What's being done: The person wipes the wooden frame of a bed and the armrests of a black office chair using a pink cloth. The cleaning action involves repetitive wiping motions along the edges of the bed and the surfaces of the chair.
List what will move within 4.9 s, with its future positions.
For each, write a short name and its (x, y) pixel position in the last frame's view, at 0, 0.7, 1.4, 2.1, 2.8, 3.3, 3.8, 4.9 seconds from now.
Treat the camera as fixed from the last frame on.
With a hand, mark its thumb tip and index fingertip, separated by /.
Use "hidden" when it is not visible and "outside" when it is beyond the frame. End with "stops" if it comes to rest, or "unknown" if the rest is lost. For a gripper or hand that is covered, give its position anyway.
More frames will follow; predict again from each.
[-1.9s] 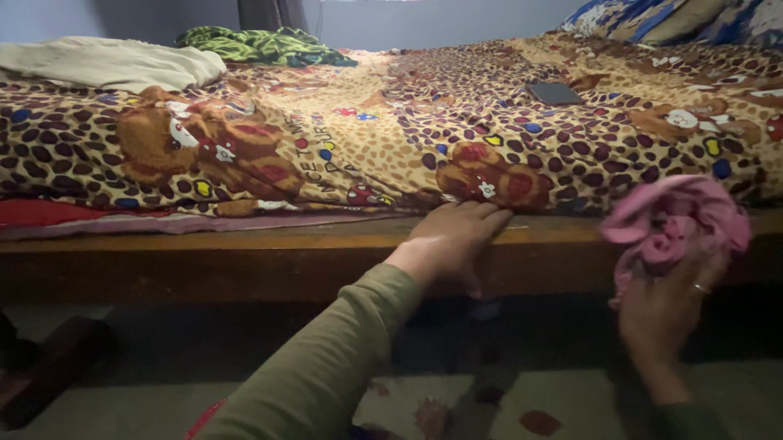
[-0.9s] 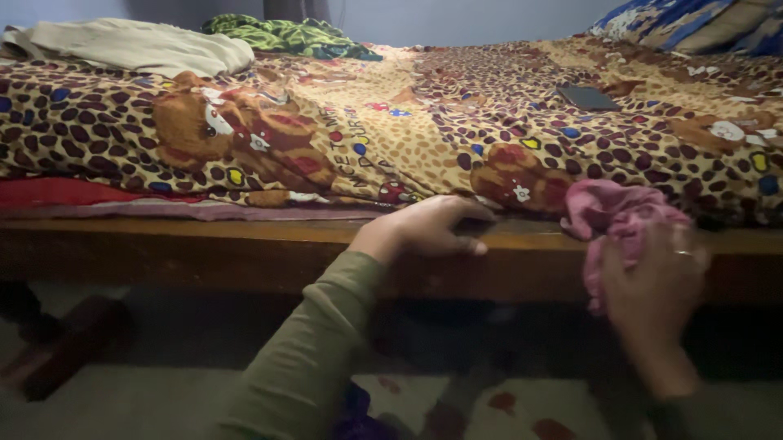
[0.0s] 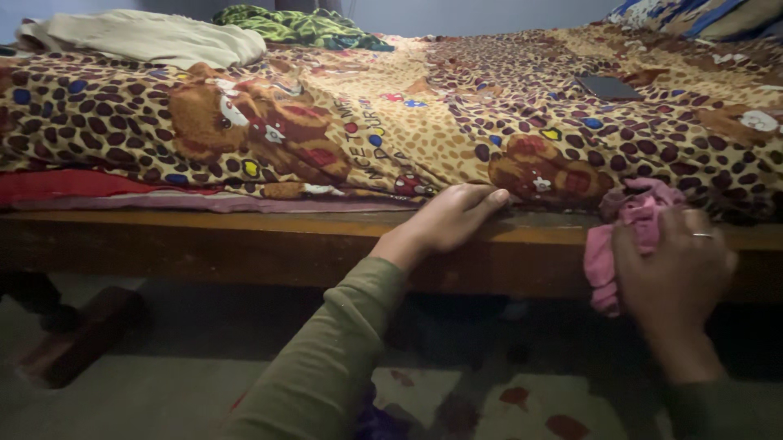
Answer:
pink cloth: (631, 236) (511, 229) (541, 227) (660, 234) (587, 227) (567, 223) (553, 249) (467, 252)
left hand: (504, 195)/(503, 201) (499, 186)/(495, 200) (504, 190)/(499, 204) (514, 201)/(510, 203) (523, 221)/(507, 215) (541, 269)/(562, 193) (535, 264)/(572, 206) (443, 249)/(463, 196)
right hand: (615, 228)/(650, 237) (486, 247)/(507, 230) (521, 233)/(544, 220) (653, 222)/(696, 218) (581, 227)/(609, 225) (547, 238)/(582, 202) (557, 231)/(570, 189) (501, 229)/(493, 216)

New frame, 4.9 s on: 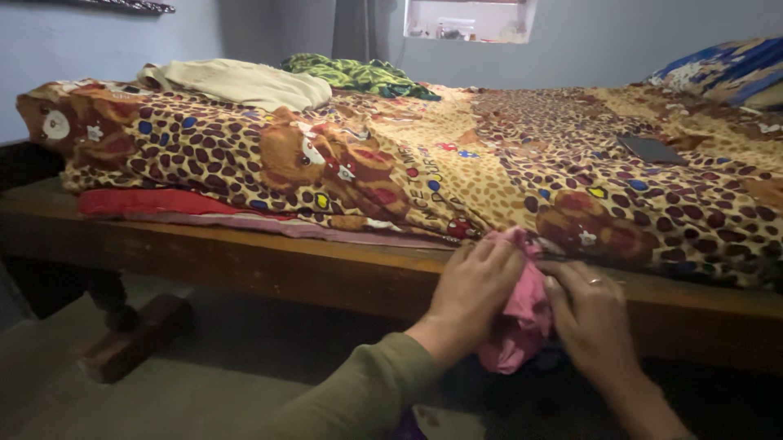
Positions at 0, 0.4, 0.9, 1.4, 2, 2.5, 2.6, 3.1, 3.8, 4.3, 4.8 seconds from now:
pink cloth: (519, 301) (453, 283) (480, 297) (416, 287) (360, 278) (287, 269) (284, 267) (254, 257) (258, 243) (271, 251) (252, 237)
left hand: (495, 296)/(518, 248) (424, 275)/(441, 236) (478, 284)/(490, 247) (395, 285)/(411, 236) (343, 275)/(353, 238) (266, 260)/(280, 229) (261, 257)/(273, 227) (239, 252)/(246, 216) (266, 263)/(234, 206) (270, 286)/(257, 226) (304, 279)/(260, 224)
right hand: (553, 283)/(544, 269) (552, 284)/(545, 269) (503, 308)/(501, 265) (489, 310)/(497, 270) (388, 307)/(391, 256) (378, 306)/(384, 252) (371, 303)/(378, 249) (298, 291)/(280, 236) (275, 265)/(238, 205) (277, 262)/(240, 212) (249, 255)/(230, 210)

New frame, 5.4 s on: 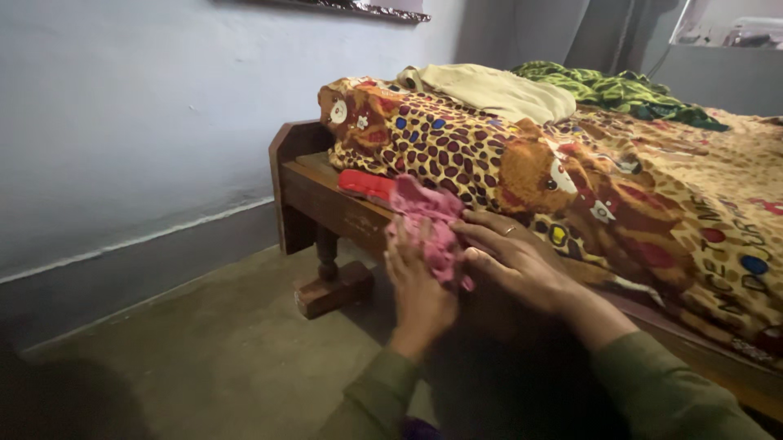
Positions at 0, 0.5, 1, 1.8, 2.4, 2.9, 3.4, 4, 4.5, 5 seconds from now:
pink cloth: (428, 227) (404, 228) (377, 213) (396, 202) (411, 234) (384, 232) (474, 249) (672, 362) outside outside
left hand: (461, 257)/(423, 217) (450, 207)/(415, 211) (412, 198)/(370, 181) (422, 205)/(401, 185) (459, 228)/(394, 218) (407, 204)/(347, 222) (545, 300)/(510, 258) (752, 389)/(739, 354) outside/(732, 310) outside
right hand: (468, 255)/(456, 223) (470, 248)/(459, 218) (461, 240)/(436, 209) (457, 236)/(429, 211) (469, 230)/(454, 211) (462, 225)/(453, 214) (521, 270)/(517, 243) (715, 330)/(714, 308) outside/(776, 331) outside

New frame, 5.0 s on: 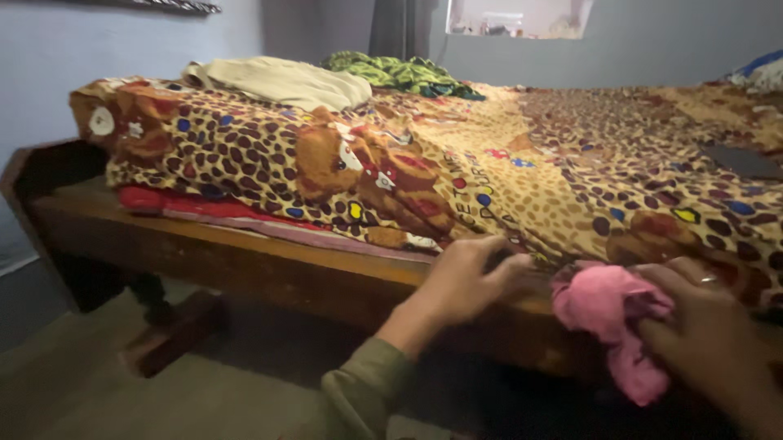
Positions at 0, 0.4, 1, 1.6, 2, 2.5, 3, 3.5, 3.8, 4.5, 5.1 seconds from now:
pink cloth: (612, 318) (515, 325) (667, 346) (560, 330) (726, 357) outside outside outside outside outside outside
left hand: (533, 275)/(525, 257) (511, 246)/(518, 265) (536, 302)/(534, 285) (516, 298)/(526, 281) (568, 324)/(573, 307) (743, 409)/(773, 349) (733, 414)/outside (757, 403)/(774, 348) (741, 413)/outside outside outside
right hand: (631, 318)/(626, 262) (510, 335)/(529, 285) (667, 366)/(685, 311) (536, 363)/(556, 304) (732, 377)/(745, 332) outside outside outside outside outside outside

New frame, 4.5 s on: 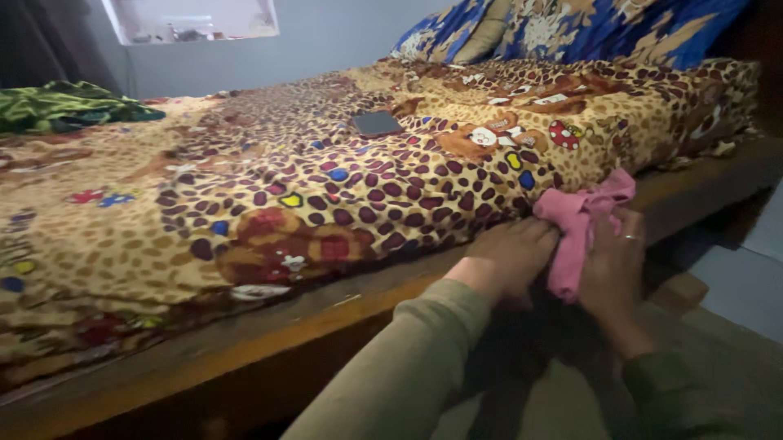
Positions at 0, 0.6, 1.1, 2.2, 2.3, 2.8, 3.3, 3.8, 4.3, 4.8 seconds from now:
pink cloth: (581, 226) (618, 216) (586, 220) (594, 222) (605, 215) (602, 222) (491, 267) (302, 316) (142, 367) (296, 317)
left hand: (527, 303)/(558, 236) (547, 289)/(570, 225) (551, 290)/(560, 214) (550, 295)/(554, 218) (551, 294)/(554, 222) (554, 272)/(545, 238) (442, 312)/(420, 282) (147, 366)/(113, 335) (43, 386)/(42, 361) (12, 413)/outside
right hand: (584, 234)/(593, 207) (634, 215)/(636, 208) (575, 216)/(600, 209) (598, 212)/(608, 186) (612, 207)/(621, 176) (604, 214)/(609, 202) (474, 267)/(485, 250) (270, 319)/(278, 292) (68, 397)/(81, 355) (281, 332)/(295, 304)

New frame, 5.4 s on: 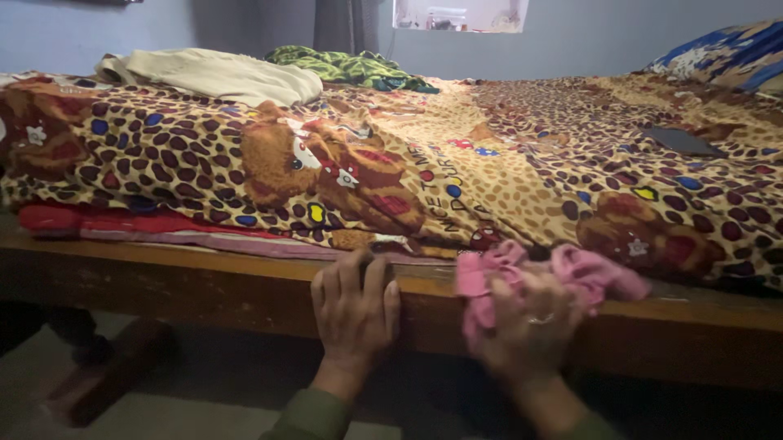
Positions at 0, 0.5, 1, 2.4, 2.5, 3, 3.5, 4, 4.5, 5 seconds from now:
pink cloth: (532, 281) (629, 322) (699, 371) (616, 360) (636, 364) (536, 356) (379, 313) (355, 306) (486, 310) (404, 298)
left hand: (394, 283)/(381, 256) (503, 347)/(500, 295) (521, 349)/(500, 297) (622, 401)/(658, 364) (621, 381)/(656, 344) (506, 382)/(520, 335) (355, 335)/(345, 295) (351, 335)/(317, 285) (474, 332)/(462, 287) (372, 321)/(368, 276)
right hand: (478, 299)/(500, 280) (583, 346)/(591, 327) (642, 356)/(693, 337) (632, 358)/(611, 329) (652, 363)/(643, 339) (533, 379)/(531, 341) (379, 336)/(361, 293) (356, 333)/(335, 286) (480, 331)/(478, 289) (392, 319)/(389, 275)

